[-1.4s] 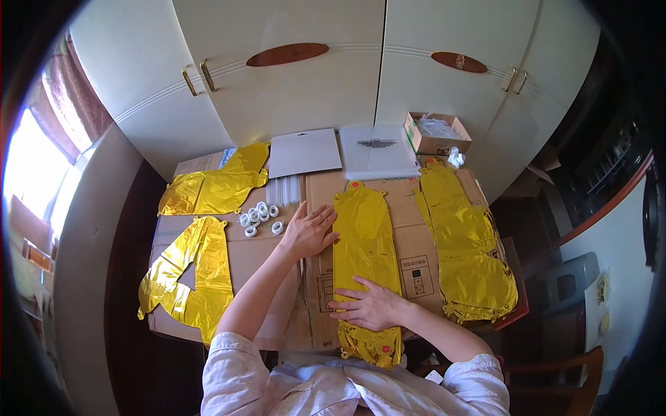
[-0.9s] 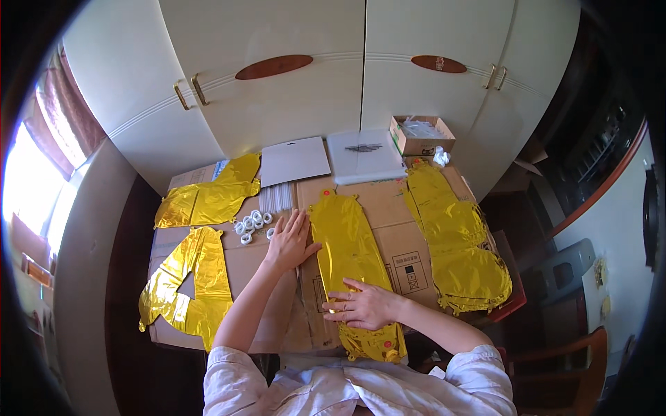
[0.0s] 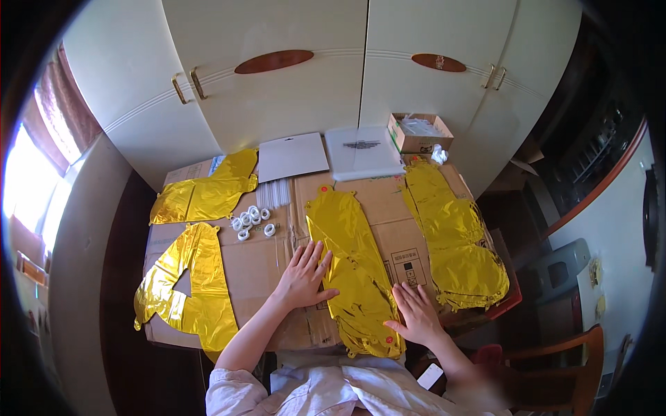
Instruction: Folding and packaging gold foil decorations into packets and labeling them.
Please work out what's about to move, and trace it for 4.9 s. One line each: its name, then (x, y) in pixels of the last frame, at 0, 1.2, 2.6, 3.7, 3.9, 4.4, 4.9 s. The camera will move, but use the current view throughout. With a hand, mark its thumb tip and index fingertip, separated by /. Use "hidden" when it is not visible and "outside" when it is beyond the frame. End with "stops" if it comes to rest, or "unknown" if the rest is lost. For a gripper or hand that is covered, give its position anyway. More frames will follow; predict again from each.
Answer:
long gold foil balloon bundle: (352, 268) (365, 283) (365, 283) (365, 283) (367, 286) (370, 287) (351, 249)
FALL printed card with gray back: (292, 157) (292, 157) (348, 238) (346, 249) stops
left hand: (338, 291)/(328, 250) (295, 198)/(290, 177) (342, 271)/(342, 261) (347, 274)/(363, 259) (347, 274)/(364, 259) (346, 273)/(363, 259) (345, 270)/(353, 252)
right hand: (386, 323)/(396, 288) (391, 278)/(397, 253) (382, 241)/(384, 220) (403, 332)/(382, 318) (395, 332)/(380, 320) (390, 305)/(379, 300) (361, 231)/(365, 234)

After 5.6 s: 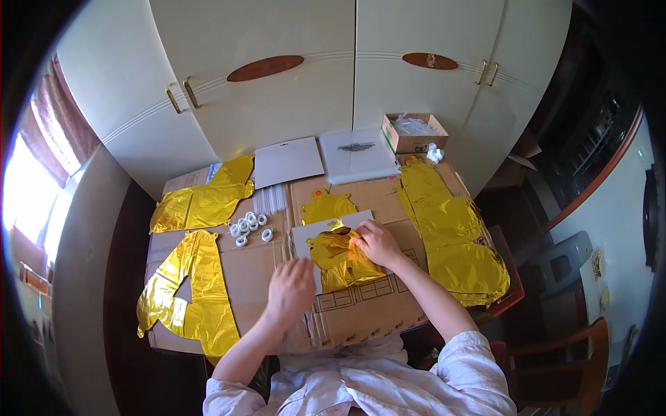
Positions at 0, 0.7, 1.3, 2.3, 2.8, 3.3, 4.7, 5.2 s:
long gold foil balloon bundle: (340, 255) (339, 246) (340, 245) (342, 243) (341, 246) (346, 280) (342, 276) (341, 276)
FALL printed card with gray back: (335, 250) (335, 250) (335, 250) (335, 250) (338, 255) (342, 292) (411, 237) (411, 237)
left hand: (313, 281)/(313, 265) (371, 314)/(368, 278) (372, 316)/(370, 277) (373, 317)/(370, 277) (371, 323)/(371, 282) (366, 359)/(375, 326) stops
right hand: (353, 240)/(357, 234) (355, 234)/(364, 230) (371, 276)/(364, 232) (351, 224)/(343, 213) (353, 222)/(345, 206) (382, 254)/(374, 235) (370, 273)/(373, 266) (362, 269)/(357, 261)

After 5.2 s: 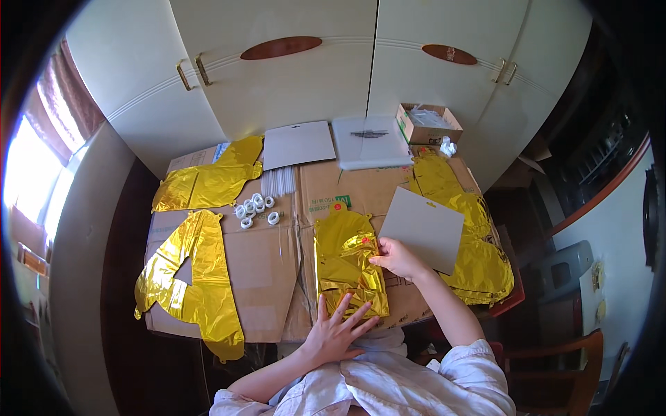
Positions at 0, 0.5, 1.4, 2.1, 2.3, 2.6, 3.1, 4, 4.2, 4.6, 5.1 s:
long gold foil balloon bundle: (348, 264) (348, 263) (337, 256) (350, 261) (354, 259) (353, 268) stops
FALL printed card with gray back: (423, 230) (423, 230) (423, 230) (423, 230) (423, 230) (423, 230) (423, 230) (420, 218) (391, 239) (328, 228) (338, 243)
left hand: (363, 353)/(379, 318) (362, 352)/(371, 315) (321, 297)/(319, 285) (337, 294)/(346, 271) (345, 301)/(357, 277) (346, 304)/(358, 278) (344, 301)/(358, 278) (329, 292)/(328, 255) (327, 268)/(320, 219) (304, 249)/(307, 242) (300, 250)/(283, 228)
right hand: (369, 259)/(365, 250) (369, 259)/(366, 248) (390, 282)/(388, 276) (400, 326)/(399, 321) (401, 331)/(400, 328) (400, 334)/(397, 331) (401, 328)/(397, 323) (432, 248)/(431, 241) (422, 247)/(421, 240) (410, 304)/(393, 294) (397, 326)/(374, 309)

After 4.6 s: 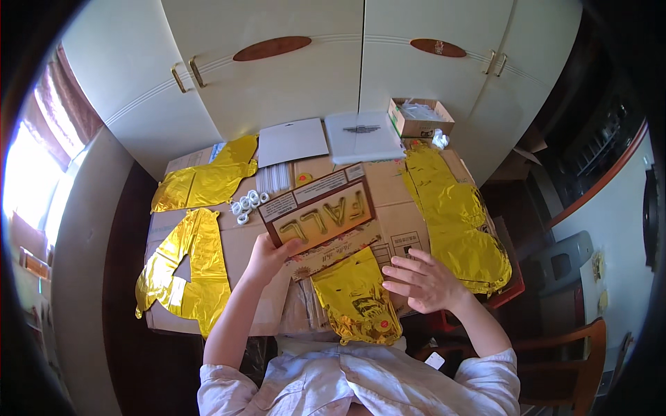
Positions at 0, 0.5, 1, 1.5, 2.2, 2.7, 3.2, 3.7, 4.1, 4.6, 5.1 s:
long gold foil balloon bundle: (350, 286) (350, 286) (349, 284) (348, 285) (326, 235) (324, 238) (321, 234) (323, 232) (327, 228) (342, 244) (343, 245)
FALL printed card with gray back: (322, 220) (333, 236) (333, 235) (331, 234) (319, 230) (320, 237) (320, 237) (320, 237) (320, 237) (339, 254) (338, 257)
left hand: (299, 242)/(302, 235) (296, 244)/(278, 223) (337, 259)/(349, 242) (336, 259)/(347, 242) (333, 257)/(338, 239) (301, 266)/(299, 247) (371, 300)/(367, 270) (365, 296)/(358, 260) unknown
right hand: (405, 293)/(386, 283) (394, 318)/(370, 300) (386, 311)/(366, 302) (380, 294)/(369, 287) (347, 229)/(357, 225) (346, 230)/(353, 223) (346, 229)/(352, 219) (345, 217)/(349, 209) (341, 197)/(329, 187) (365, 216)/(354, 203) (343, 196)/(332, 191)

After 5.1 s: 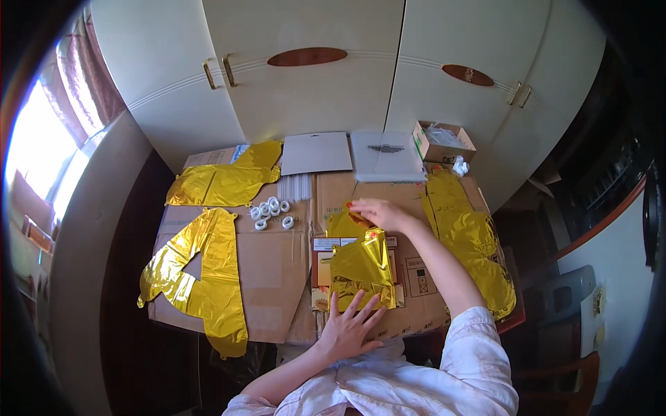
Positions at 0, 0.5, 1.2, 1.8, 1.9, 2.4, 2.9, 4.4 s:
left hand: (383, 343)/(384, 307) (382, 345)/(384, 307) (390, 333)/(398, 296) (391, 333)/(397, 292) (391, 334)/(396, 291) (393, 326)/(388, 288) (363, 301)/(360, 282) (374, 329)/(377, 293)
right hand: (362, 214)/(351, 207) (363, 267)/(356, 236) (362, 267)/(354, 236) (382, 259)/(379, 241) (390, 274)/(385, 261) (387, 293)/(380, 274) (384, 297)/(377, 274) (383, 291)/(376, 266)

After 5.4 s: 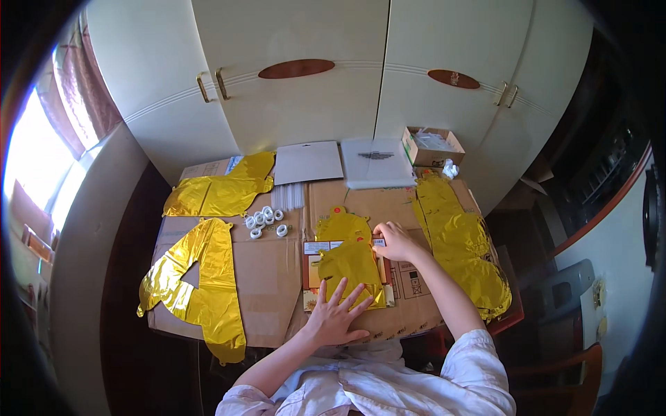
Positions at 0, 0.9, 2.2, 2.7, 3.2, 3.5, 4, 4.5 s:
long gold foil balloon bundle: (348, 261) (369, 281) stops
FALL printed card with gray back: (347, 275) (440, 242) stops
left hand: (369, 334)/(371, 298) (370, 360)/(383, 325) unknown
right hand: (375, 249)/(377, 233) (477, 232)/(476, 229) (407, 303)/(397, 300) (407, 316)/(393, 308) (400, 308)/(392, 296) (401, 309)/(394, 296) (393, 308)/(393, 294) (394, 304)/(392, 284)

